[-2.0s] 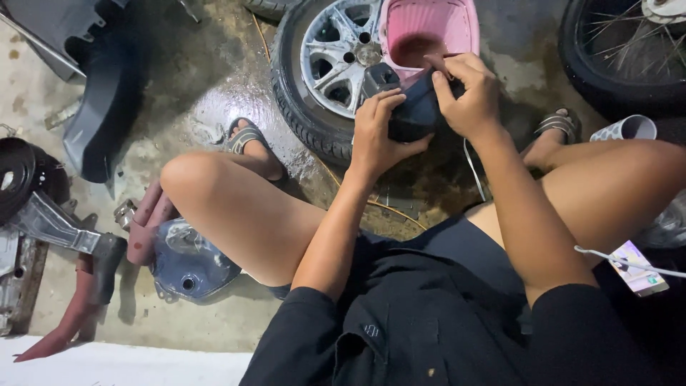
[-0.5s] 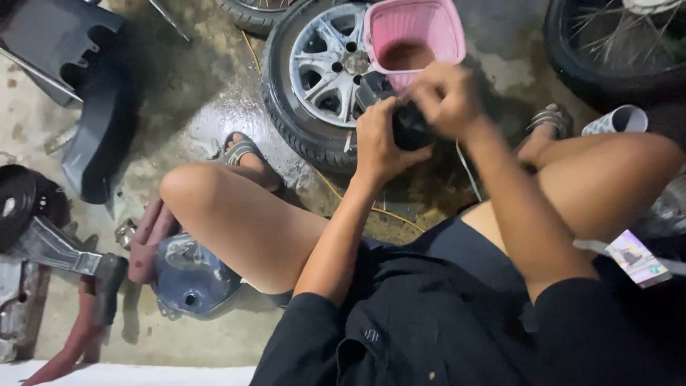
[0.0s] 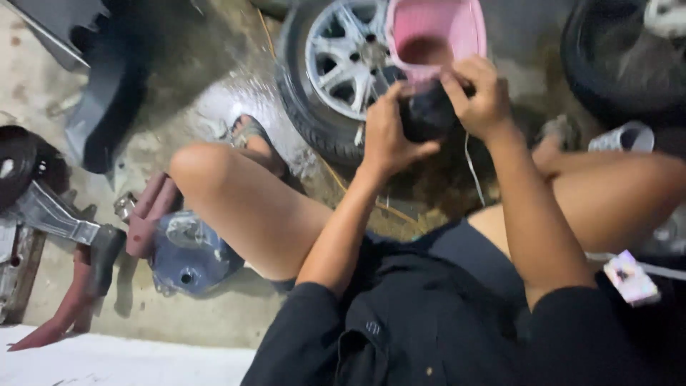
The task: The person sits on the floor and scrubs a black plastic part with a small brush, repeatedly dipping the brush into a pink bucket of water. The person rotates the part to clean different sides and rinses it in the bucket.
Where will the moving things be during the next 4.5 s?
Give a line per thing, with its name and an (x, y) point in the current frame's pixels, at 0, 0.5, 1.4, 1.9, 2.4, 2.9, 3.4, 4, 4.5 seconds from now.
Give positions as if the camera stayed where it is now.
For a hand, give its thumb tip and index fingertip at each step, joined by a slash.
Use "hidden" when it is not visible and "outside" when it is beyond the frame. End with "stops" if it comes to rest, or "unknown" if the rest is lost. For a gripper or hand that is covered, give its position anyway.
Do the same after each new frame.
black plastic air box: (422, 109) (414, 117) (399, 116) (391, 118) (386, 125) (391, 120) (408, 119) (404, 126) (419, 119)
reddish-brown sandpaper piece: (431, 75) (424, 88) (419, 83) (410, 87) (393, 104) (401, 102) (420, 91) (417, 104) (430, 91)
left hand: (441, 142)/(402, 83) (437, 150)/(405, 83) (419, 152)/(390, 95) (416, 152)/(384, 95) (406, 146)/(370, 102) (425, 137)/(376, 102) (434, 153)/(400, 105) (436, 153)/(402, 113) (442, 149)/(403, 105)
right hand: (445, 72)/(463, 91) (428, 94)/(432, 108) (416, 85)/(424, 101) (404, 94)/(419, 111) (395, 114)/(405, 117) (401, 115)/(401, 122) (420, 98)/(420, 109) (412, 111)/(407, 118) (446, 91)/(443, 102)

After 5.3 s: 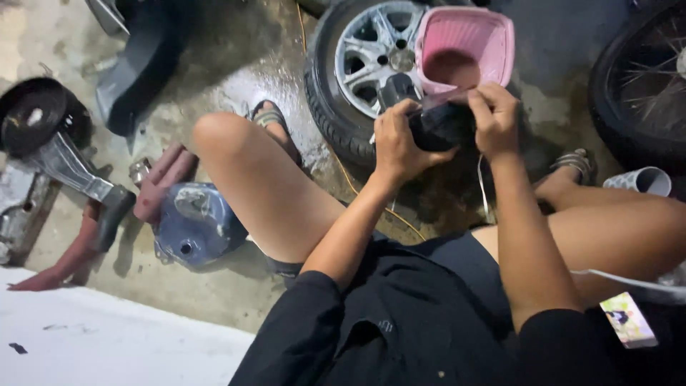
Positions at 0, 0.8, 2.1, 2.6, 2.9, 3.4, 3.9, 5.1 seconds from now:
black plastic air box: (433, 122) (415, 107) (429, 98) (426, 95) (429, 93) (428, 94) (427, 92) (434, 101)
reddish-brown sandpaper piece: (447, 99) (452, 100) (450, 102) (450, 85) (448, 88) (454, 87) (454, 83) (469, 81)
left hand: (455, 157)/(415, 106) (420, 130)/(395, 69) (433, 126)/(415, 78) (434, 122)/(414, 75) (432, 125)/(414, 77) (433, 125)/(413, 76) (434, 124)/(413, 76) (430, 132)/(415, 88)
right hand: (472, 90)/(470, 107) (448, 107)/(445, 113) (457, 104)/(436, 99) (454, 97)/(435, 99) (453, 111)/(427, 110) (450, 111)/(429, 106) (450, 107)/(429, 103) (471, 103)/(449, 95)

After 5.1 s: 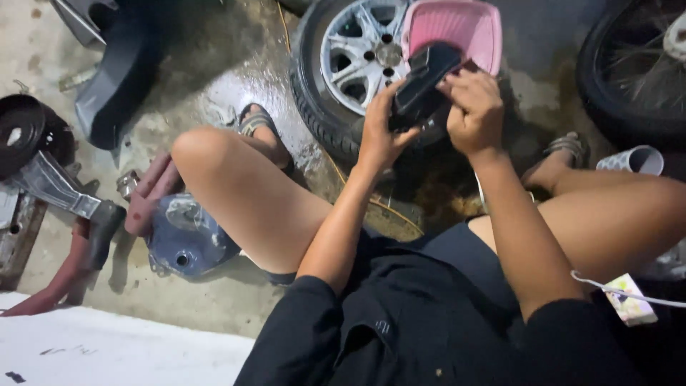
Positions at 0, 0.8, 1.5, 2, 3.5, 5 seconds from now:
black plastic air box: (423, 94) (420, 92) (421, 93) (415, 92) (418, 92) (398, 109)
reddish-brown sandpaper piece: (458, 71) (447, 79) (463, 68) (444, 80) (456, 69) (486, 80)
left hand: (421, 126)/(403, 82) (425, 120)/(402, 73) (419, 125)/(404, 79) (414, 125)/(401, 79) (416, 119)/(397, 78) (347, 95)/(350, 93)
right hand: (462, 94)/(438, 87) (447, 102)/(429, 93) (463, 90)/(441, 80) (446, 104)/(423, 103) (456, 95)/(435, 78) (487, 86)/(480, 93)

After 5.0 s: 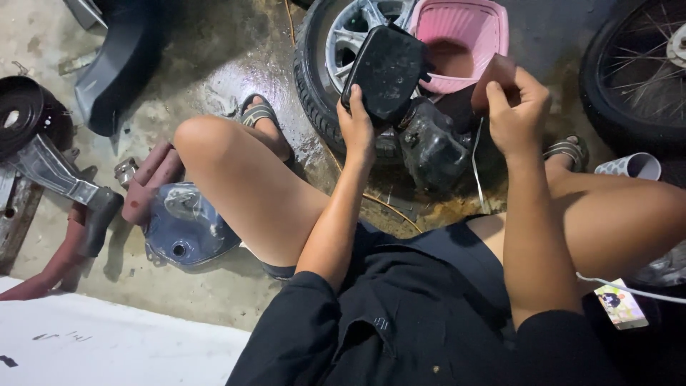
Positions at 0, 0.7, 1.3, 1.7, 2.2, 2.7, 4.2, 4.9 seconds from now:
black plastic air box: (403, 105) (407, 95) (390, 103) (392, 104) (383, 105) (390, 115) (404, 123) (383, 106)
reddish-brown sandpaper piece: (493, 79) (474, 84) (473, 84) (464, 91) (489, 85) (486, 83) (441, 112) (458, 97)
left hand: (353, 90)/(356, 88) (362, 98)/(359, 84) (328, 98)/(329, 97) (324, 98)/(334, 87) (312, 107)/(337, 105) (321, 101)/(354, 91) (343, 94)/(376, 99) (351, 79)/(333, 98)
right hand: (494, 85)/(487, 92) (467, 92)/(463, 86) (470, 92)/(463, 83) (459, 102)/(457, 96) (493, 82)/(490, 75) (487, 89)/(483, 85) (409, 148)/(437, 100) (452, 107)/(450, 95)

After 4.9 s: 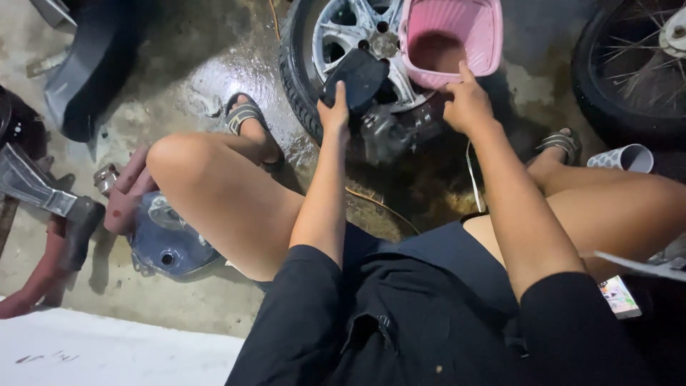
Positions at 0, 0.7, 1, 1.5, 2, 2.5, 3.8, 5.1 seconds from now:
black plastic air box: (375, 105) (365, 108) (365, 111) (366, 110) (362, 107) (358, 106) (367, 114) (372, 112)
reddish-brown sandpaper piece: (452, 94) (460, 119) (475, 130) (436, 87) (432, 89) (363, 113) (370, 123) (363, 120)
pink plastic bucket: (451, 35) (460, 70) stops
left hand: (342, 78)/(323, 97) (335, 91)/(314, 97) (340, 84)/(314, 92) (386, 161)/(362, 121) (359, 161)/(346, 123) (357, 165)/(344, 123) (345, 173)/(343, 117) (344, 168)/(349, 126)
right hand: (447, 105)/(445, 92) (461, 129)/(454, 121) (464, 126)/(461, 119) (446, 94)/(439, 77) (431, 101)/(428, 98) (377, 134)/(352, 113) (375, 167)/(368, 119) (376, 149)/(359, 117)

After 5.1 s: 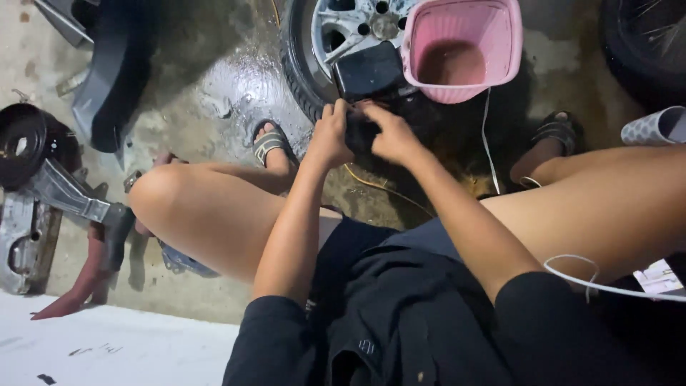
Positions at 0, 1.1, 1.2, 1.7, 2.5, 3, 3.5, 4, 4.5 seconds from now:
reddish-brown sandpaper piece: (362, 106) (369, 106) (376, 109) (379, 106) (372, 104) (375, 105) (367, 104) (359, 106) (368, 109)
left hand: (347, 157)/(348, 114) (349, 153)/(340, 106) (342, 159)/(335, 97) (340, 157)/(338, 98) (342, 158)/(336, 96) (344, 158)/(337, 96) (347, 156)/(339, 98) (345, 156)/(340, 104) (344, 156)/(342, 106)
right hand: (378, 135)/(358, 104) (378, 148)/(363, 106) (386, 142)/(375, 108) (389, 140)/(380, 102) (382, 132)/(367, 102) (387, 134)/(371, 106) (381, 130)/(359, 106) stops

